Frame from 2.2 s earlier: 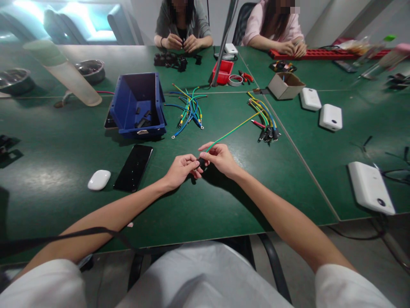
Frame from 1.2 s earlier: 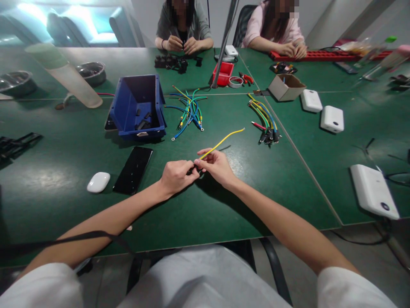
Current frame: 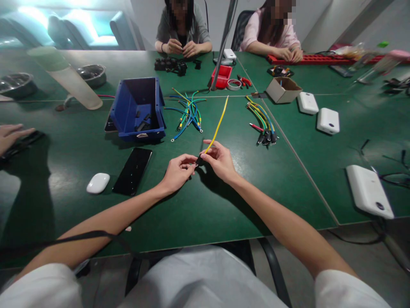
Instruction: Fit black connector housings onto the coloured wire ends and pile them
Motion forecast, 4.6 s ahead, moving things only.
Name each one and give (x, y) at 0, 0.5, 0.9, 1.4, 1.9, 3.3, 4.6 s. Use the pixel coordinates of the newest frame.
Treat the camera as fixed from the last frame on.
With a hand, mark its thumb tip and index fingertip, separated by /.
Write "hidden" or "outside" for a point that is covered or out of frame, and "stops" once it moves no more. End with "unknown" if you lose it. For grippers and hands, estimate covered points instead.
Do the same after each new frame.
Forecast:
yellow-green wire with black sleeve: (218, 130) (215, 126) (218, 123) (217, 122) (220, 119) (259, 106) (266, 115)
left hand: (200, 166)/(198, 162) (200, 166)/(198, 161) (201, 168)/(198, 164) (190, 168)/(191, 162) (189, 170)/(194, 168) (188, 173)/(196, 174) (188, 175)/(197, 176)
right hand: (201, 156)/(203, 143) (202, 154)/(202, 138) (202, 155)/(204, 147) (204, 154)/(205, 145) (209, 149)/(210, 140) (260, 132)/(259, 117) (274, 129)/(271, 120)

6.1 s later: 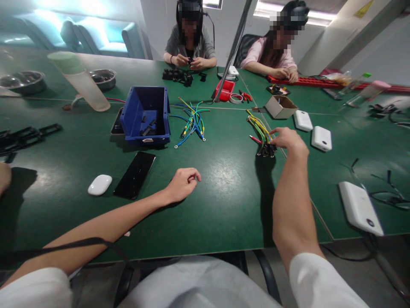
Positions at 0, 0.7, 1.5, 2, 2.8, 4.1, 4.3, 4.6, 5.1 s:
blue wire with ring terminal: (194, 121) (194, 121) (194, 121) (194, 121) (194, 121) (194, 119) (196, 120) (198, 123) (204, 126)
left hand: (191, 182)/(199, 183) (192, 180)/(198, 180) (155, 131)/(160, 127) (156, 133)/(153, 137) (158, 132)/(155, 136) (150, 130)/(152, 127) stops

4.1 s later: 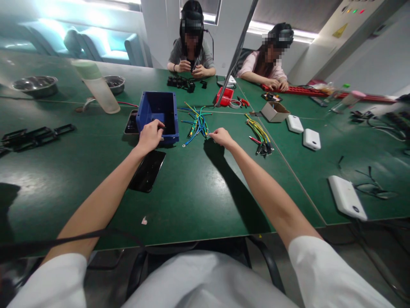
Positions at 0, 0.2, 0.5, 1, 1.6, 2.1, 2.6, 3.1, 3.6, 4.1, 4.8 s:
blue wire with ring terminal: (201, 121) (202, 122) (205, 124) (210, 127) (224, 125) (228, 127) (231, 128) (229, 128) (227, 131) (246, 150) (249, 156)
black connector sleeve: hidden hidden hidden hidden hidden hidden (166, 128) (189, 146) (200, 158) stops
left hand: (162, 130)/(164, 127) (163, 130)/(165, 127) (164, 129)/(164, 126) (165, 130)/(165, 128) (166, 129)/(165, 130) (165, 129)/(165, 131) (166, 129)/(166, 128) (191, 147)/(192, 146) (203, 157)/(204, 156) stops
right hand: (210, 135)/(213, 141) (214, 135)/(217, 140) (218, 137)/(221, 141) (224, 140)/(225, 145) (224, 141)/(227, 146) (221, 146)/(223, 152) (222, 147)/(222, 153) (219, 150)/(218, 155) (217, 152)/(217, 157) stops

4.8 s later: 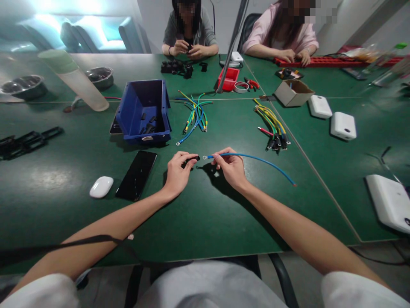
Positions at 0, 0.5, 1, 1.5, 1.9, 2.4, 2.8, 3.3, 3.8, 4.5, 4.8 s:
blue wire with ring terminal: (255, 158) (251, 157) (252, 159) (255, 160) (254, 160) (253, 163) (252, 162) (250, 162) stops
black connector sleeve: (192, 160) (192, 162) (194, 161) (194, 162) (194, 162) (194, 162) (194, 162) (195, 163) (195, 165) (198, 167) (202, 168)
left hand: (196, 160)/(199, 157) (196, 161)/(198, 161) (198, 162)/(201, 160) (198, 162)/(201, 160) (198, 162)/(201, 160) (199, 162)/(201, 160) (199, 163)/(201, 160) (200, 164)/(203, 162) (202, 166)/(203, 163) (205, 169)/(207, 166) (199, 172)/(209, 166)
right hand: (214, 155)/(216, 157) (214, 155)/(219, 156) (213, 157)/(219, 158) (213, 157)/(219, 159) (213, 158)/(218, 159) (212, 159)/(217, 161) (212, 160)/(217, 161) (210, 161)/(216, 162) (209, 162)/(215, 162) stops

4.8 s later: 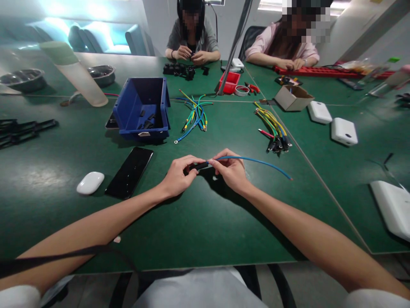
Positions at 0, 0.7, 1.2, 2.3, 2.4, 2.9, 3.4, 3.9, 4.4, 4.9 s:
blue wire with ring terminal: (249, 159) (250, 157) (249, 158) (245, 160) (245, 160) (243, 161) (241, 162) (239, 162) stops
left hand: (197, 171)/(207, 165) (194, 171)/(206, 163) (194, 170)/(208, 163) (196, 169)/(209, 162) (197, 169)/(209, 162) (197, 168)/(208, 161) (198, 168)/(207, 161) (200, 169)/(205, 163) (199, 166)/(200, 159) (197, 166)/(201, 160)

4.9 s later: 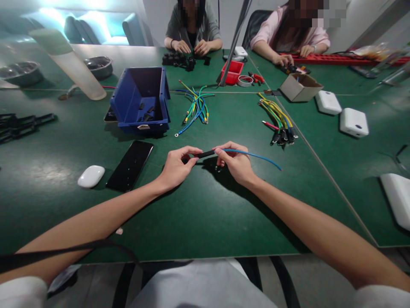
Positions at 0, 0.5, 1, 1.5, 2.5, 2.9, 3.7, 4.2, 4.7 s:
blue wire with ring terminal: (241, 151) (240, 153) (241, 151) (230, 145) (230, 127) (233, 125) (234, 119) stops
black connector sleeve: (206, 154) (205, 155) (206, 156) (211, 158) (210, 163) stops
left hand: (199, 159)/(202, 153) (198, 159)/(201, 155) (198, 161)/(201, 157) (202, 172)/(207, 170) (205, 172)/(211, 169) (210, 170)/(211, 166) (207, 171)/(206, 164) stops
right hand: (215, 150)/(214, 153) (214, 152)/(213, 154) (215, 150)/(215, 153) (219, 149)/(221, 155) (209, 159)/(212, 149) (212, 157)/(215, 148) (211, 159)/(212, 147) stops

